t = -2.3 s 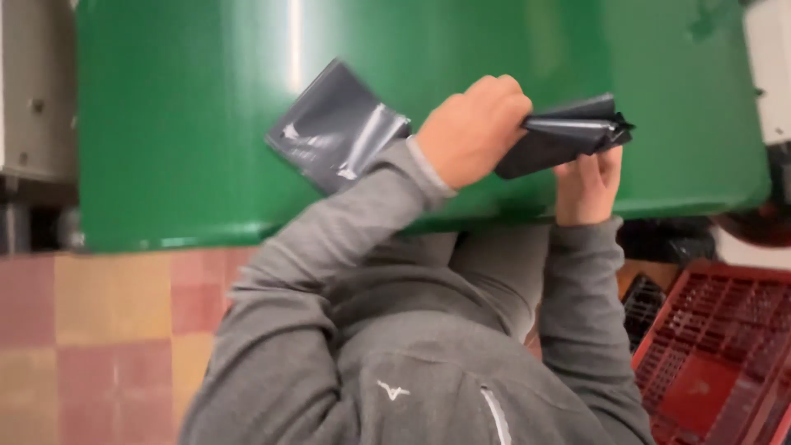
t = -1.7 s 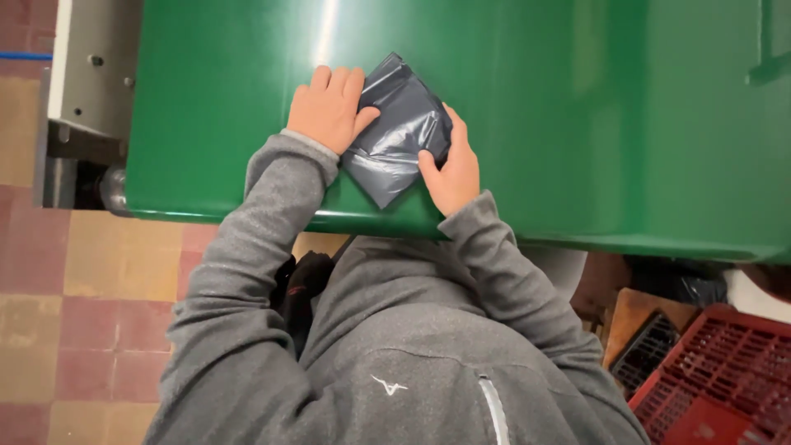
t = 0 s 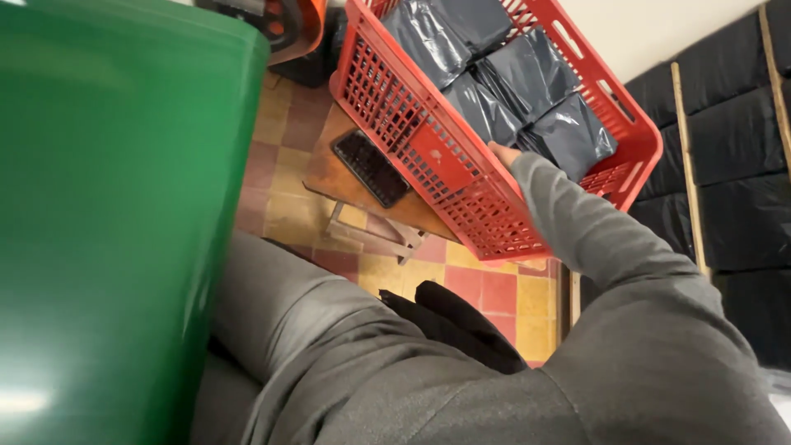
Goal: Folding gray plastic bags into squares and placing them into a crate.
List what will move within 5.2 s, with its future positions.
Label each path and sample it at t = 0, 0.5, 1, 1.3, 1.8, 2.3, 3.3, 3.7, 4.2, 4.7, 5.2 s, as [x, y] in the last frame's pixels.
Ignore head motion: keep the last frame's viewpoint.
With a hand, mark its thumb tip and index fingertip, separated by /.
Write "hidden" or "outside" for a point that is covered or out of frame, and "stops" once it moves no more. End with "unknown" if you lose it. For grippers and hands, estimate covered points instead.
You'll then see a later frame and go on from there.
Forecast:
right hand: [490, 147]/[478, 164] [464, 132]/[460, 136] [277, 213]/[248, 193] [227, 345]/[173, 348] outside [133, 435]/[112, 443] outside outside outside outside outside

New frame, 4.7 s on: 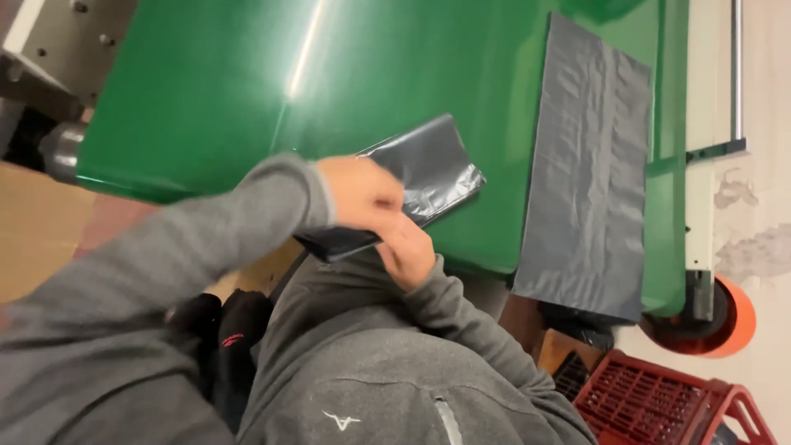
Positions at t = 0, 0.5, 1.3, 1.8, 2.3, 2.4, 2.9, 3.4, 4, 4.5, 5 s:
gray plastic bag: [408, 179] [411, 167] [322, 155] stops
gray plastic bag: [588, 171] [588, 171] [567, 161] [546, 165] [523, 159] [525, 156] [530, 142] [552, 161] [572, 189] [561, 199] [573, 207]
left hand: [375, 217]/[373, 214] [388, 140]/[372, 136] [512, 265]/[517, 258] [521, 100]/[514, 101] [483, 106]/[479, 80] [487, 100]/[484, 71] [505, 136]/[525, 110] [473, 154]/[487, 121] [484, 201]/[489, 200] [562, 136]/[550, 169] [570, 167]/[555, 154]
right hand: [380, 238]/[368, 222] [435, 211]/[424, 188] [509, 300]/[512, 293] [649, 202]/[665, 188] [606, 133]/[614, 139] [610, 128]/[616, 133] [584, 108]/[595, 99] [607, 214]/[608, 207] [565, 237]/[575, 219] [567, 253]/[563, 251] [582, 236]/[579, 226]

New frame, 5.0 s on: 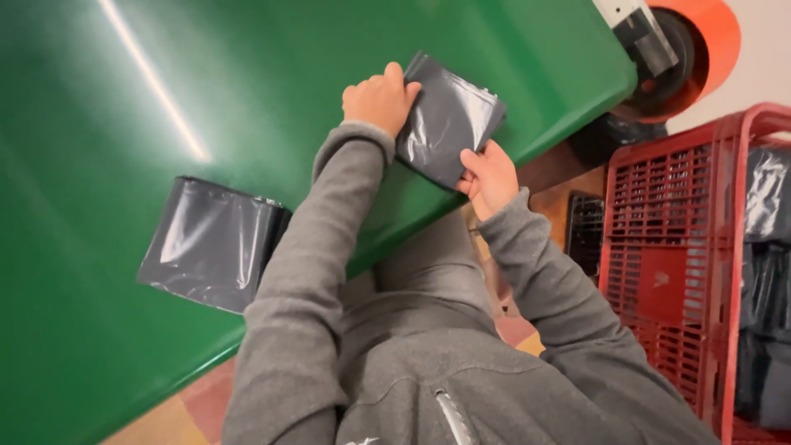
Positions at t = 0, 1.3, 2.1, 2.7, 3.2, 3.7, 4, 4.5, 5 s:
gray plastic bag: [447, 121] [242, 222] outside outside hidden hidden hidden hidden hidden
gray plastic bag: hidden hidden hidden hidden [329, 322] [120, 336] [98, 322] [64, 380] [150, 138]
left hand: [416, 85]/[392, 84] [229, 178]/[197, 173] [274, 234]/[284, 225] [260, 303]/[260, 281] [352, 325]/[350, 314] [270, 372]/[232, 356] outside/[91, 443] outside [10, 113]/[16, 114]
right hand: [468, 150]/[462, 138] [262, 223]/[270, 175] outside [745, 319]/[750, 330] unknown

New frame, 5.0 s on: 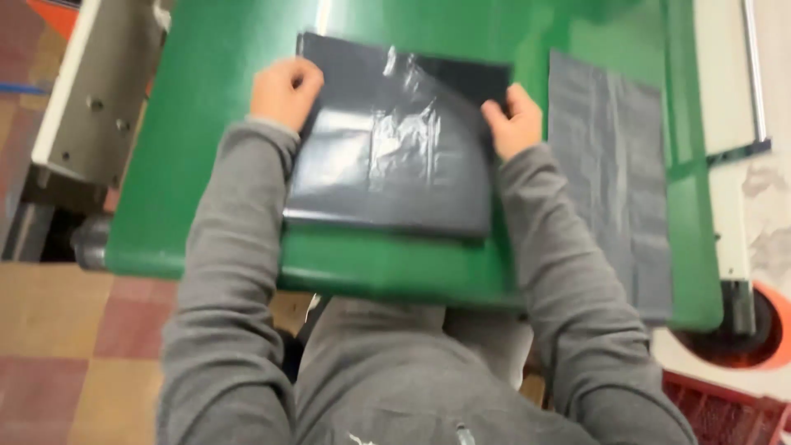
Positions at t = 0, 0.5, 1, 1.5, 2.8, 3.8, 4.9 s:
gray plastic bag: [395, 142] [389, 144] [371, 156] [368, 184] [406, 226] [436, 212] [436, 212]
gray plastic bag: [612, 179] [612, 179] [612, 179] [612, 179] [612, 179] [581, 227] [558, 195]
left hand: [317, 75]/[315, 76] [331, 99]/[327, 86] [273, 85]/[330, 119] [302, 189]/[270, 137] [365, 189]/[338, 177] [608, 227]/[604, 217] [544, 140]/[541, 160]
right hand: [486, 107]/[500, 105] [455, 110]/[464, 85] [460, 140]/[457, 134] [452, 216]/[444, 206] [453, 306]/[434, 290] [710, 299]/[736, 291] [673, 160]/[687, 148]

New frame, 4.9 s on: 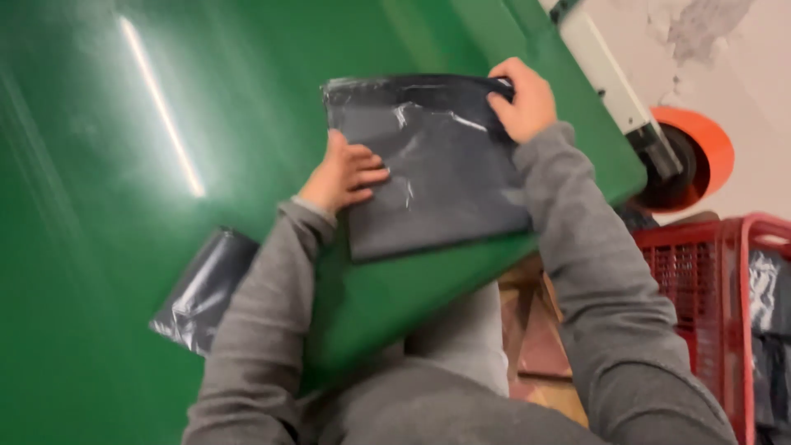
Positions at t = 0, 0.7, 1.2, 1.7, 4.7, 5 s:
gray plastic bag: [426, 163] [420, 205] [432, 217] [442, 213] [752, 411] [752, 411]
left hand: [346, 140]/[372, 150] [369, 238]/[352, 208] [397, 273]/[387, 269] [410, 192]/[398, 188] [256, 335]/[265, 310] [258, 372]/[263, 345]
right hand: [492, 101]/[498, 84] [496, 237]/[486, 227] [403, 293]/[398, 272] [467, 253]/[464, 243] [686, 411]/[688, 434] [661, 366]/[684, 350]

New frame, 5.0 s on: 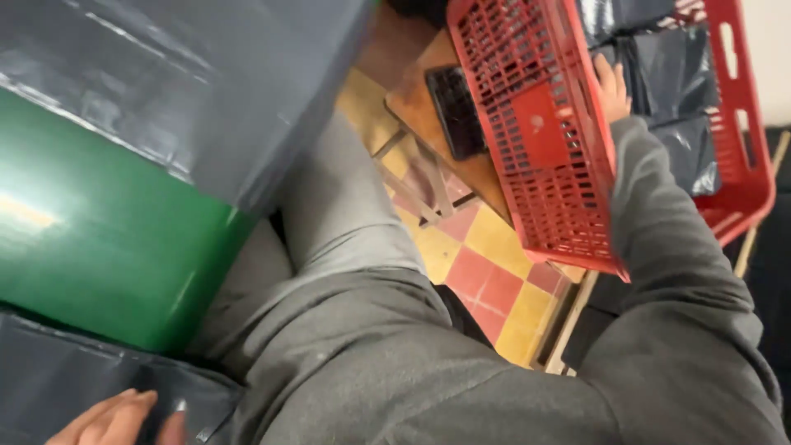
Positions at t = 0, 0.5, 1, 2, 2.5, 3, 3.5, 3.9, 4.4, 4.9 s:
gray plastic bag: [99, 377] [81, 402] [74, 328] [49, 229] [76, 226] [73, 254] [116, 305] [117, 316] [164, 310] [226, 301]
left hand: [176, 407]/[152, 390] outside outside outside outside outside outside outside [202, 439]/[194, 439] [189, 346]/[188, 357]
right hand: [582, 86]/[597, 52] [315, 157]/[278, 152] [289, 333]/[243, 364] outside/[21, 100] outside outside [185, 277]/[166, 292] [208, 282]/[197, 297] [235, 414]/[194, 420] [286, 325]/[268, 318]

